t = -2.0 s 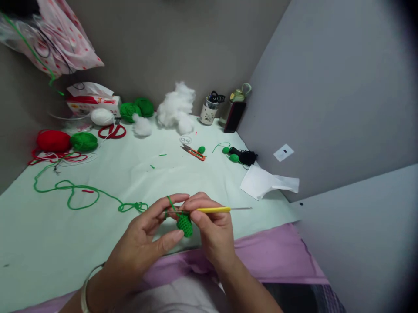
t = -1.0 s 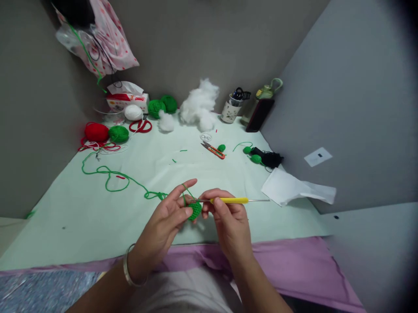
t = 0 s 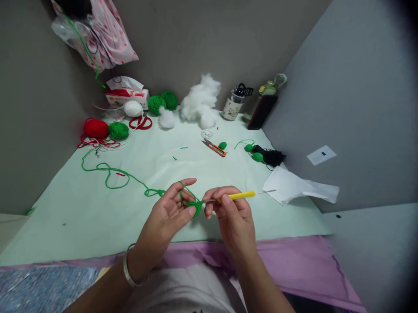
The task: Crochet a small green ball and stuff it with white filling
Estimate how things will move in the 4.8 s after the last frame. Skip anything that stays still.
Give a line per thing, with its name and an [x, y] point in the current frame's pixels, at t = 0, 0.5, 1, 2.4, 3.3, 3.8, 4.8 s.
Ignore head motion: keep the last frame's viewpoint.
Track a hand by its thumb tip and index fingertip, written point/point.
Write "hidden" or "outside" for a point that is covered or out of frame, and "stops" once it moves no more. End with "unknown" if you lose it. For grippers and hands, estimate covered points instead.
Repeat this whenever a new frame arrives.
yellow-handled crochet hook: [236, 197] [234, 199] [241, 200] [242, 216] [246, 202] [252, 200] [246, 215]
small green crochet piece with trailing yarn: [195, 208] [195, 209] [194, 209] [201, 209] [206, 212] [202, 214] [204, 215]
left hand: [197, 203]/[194, 181] [195, 202]/[195, 181] [197, 204]/[194, 181] [206, 205]/[204, 181] [203, 203]/[210, 189] [203, 209]/[206, 192] [205, 207]/[207, 191]
right hand: [222, 193]/[215, 199] [218, 195]/[210, 198] [221, 198]/[211, 204] [218, 207]/[207, 207] [229, 199]/[220, 202] [235, 200]/[224, 208] [222, 207]/[212, 209]

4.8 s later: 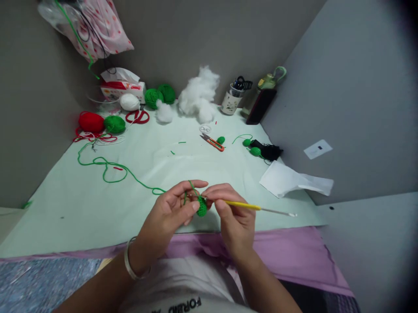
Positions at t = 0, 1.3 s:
yellow-handled crochet hook: [243, 205] [248, 198]
left hand: [203, 198]/[205, 183] [201, 208]/[204, 186]

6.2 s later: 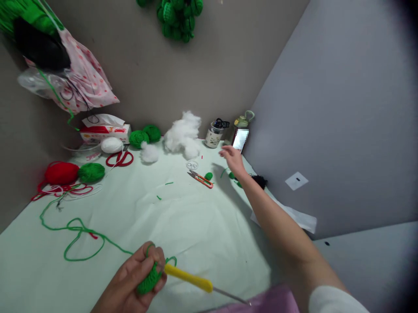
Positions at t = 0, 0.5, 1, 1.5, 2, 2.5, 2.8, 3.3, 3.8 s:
yellow-handled crochet hook: [188, 277] [219, 289] outside outside [237, 306] [237, 290] [241, 291] [237, 289] [230, 274]
small green crochet piece with trailing yarn: [149, 278] [168, 288] outside [195, 307] outside outside [196, 311] [191, 305] [184, 289]
left hand: [159, 251]/[154, 262] [175, 259]/[171, 267] outside/[195, 259] [193, 297]/[200, 265] outside/[202, 263] outside/[197, 252] outside/[195, 246] outside/[194, 246] [188, 290]/[186, 242]
right hand: [219, 149]/[217, 148] [195, 283]/[174, 275] outside outside outside [211, 295]/[205, 295] [213, 294]/[203, 298] [209, 287]/[201, 288] [207, 272]/[199, 272]

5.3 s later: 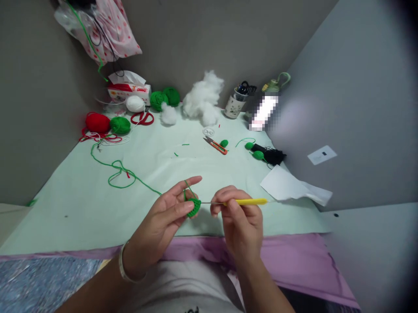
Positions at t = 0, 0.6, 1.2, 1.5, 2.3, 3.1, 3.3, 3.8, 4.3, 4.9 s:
yellow-handled crochet hook: [248, 202] [252, 207] [245, 197] [237, 244] [250, 201] [252, 204] [254, 218] [244, 205] [250, 208] [219, 251]
small green crochet piece with trailing yarn: [193, 207] [191, 201] [195, 206] [193, 204] [198, 210] [200, 211] [199, 211] [203, 214] [198, 209] [200, 214]
left hand: [198, 198]/[201, 178] [195, 197]/[206, 183] [200, 202]/[201, 185] [199, 204]/[198, 185] [202, 204]/[202, 198] [206, 203]/[205, 200] [203, 204]/[203, 201] [207, 209]/[204, 187] [202, 204]/[200, 187] [206, 211]/[205, 186]
right hand: [228, 199]/[217, 203] [228, 200]/[218, 200] [226, 195]/[216, 201] [208, 217]/[196, 209] [233, 197]/[224, 201] [232, 198]/[222, 202] [226, 208]/[215, 208] [223, 200]/[213, 201] [227, 205]/[216, 209] [202, 221]/[190, 221]

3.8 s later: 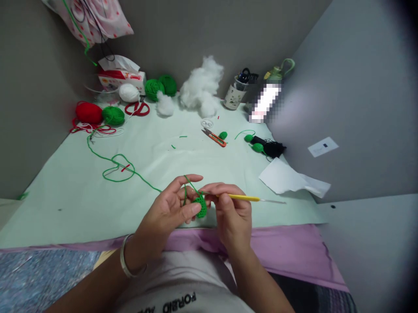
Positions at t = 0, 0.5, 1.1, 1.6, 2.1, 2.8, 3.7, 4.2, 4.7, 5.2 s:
yellow-handled crochet hook: [242, 197] [248, 200] [215, 243] [235, 217] [233, 200] [243, 193] [233, 217] [236, 196] [242, 189] [249, 200]
small green crochet piece with trailing yarn: [200, 206] [194, 201] [196, 207] [195, 201] [201, 205] [192, 202] stops
right hand: [221, 192]/[210, 193] [224, 197]/[213, 201] [199, 213]/[186, 214] [204, 204]/[196, 195] [211, 194]/[205, 195] [224, 193]/[212, 200] [204, 202]/[193, 196] [215, 190]/[206, 192] [223, 189]/[212, 194] [225, 197]/[213, 201]

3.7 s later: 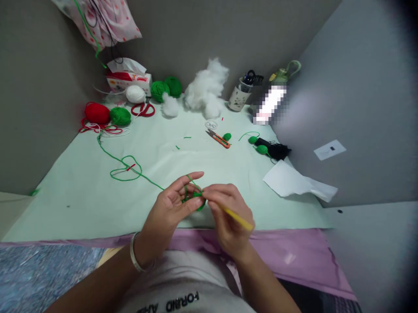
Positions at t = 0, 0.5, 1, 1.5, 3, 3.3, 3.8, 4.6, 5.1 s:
yellow-handled crochet hook: [238, 218] [242, 198] [247, 191] [255, 201] [244, 205] [243, 201] [244, 196] [253, 212] [248, 198]
small green crochet piece with trailing yarn: [199, 202] [202, 204] [198, 202] [199, 203] [207, 209] [203, 203] stops
left hand: [205, 197]/[203, 175] [206, 198]/[210, 182] [201, 199]/[203, 186] [201, 201]/[203, 184] [208, 202]/[212, 183] [209, 204]/[203, 172] [207, 202]/[194, 165] [204, 199]/[192, 166] [205, 200]/[189, 164]
right hand: [208, 203]/[199, 196] [220, 192]/[211, 193] [228, 190]/[217, 195] [230, 198]/[218, 202] [219, 199]/[211, 199] [220, 197]/[212, 197] [226, 193]/[218, 196] [232, 201]/[220, 197] [231, 191]/[219, 193]

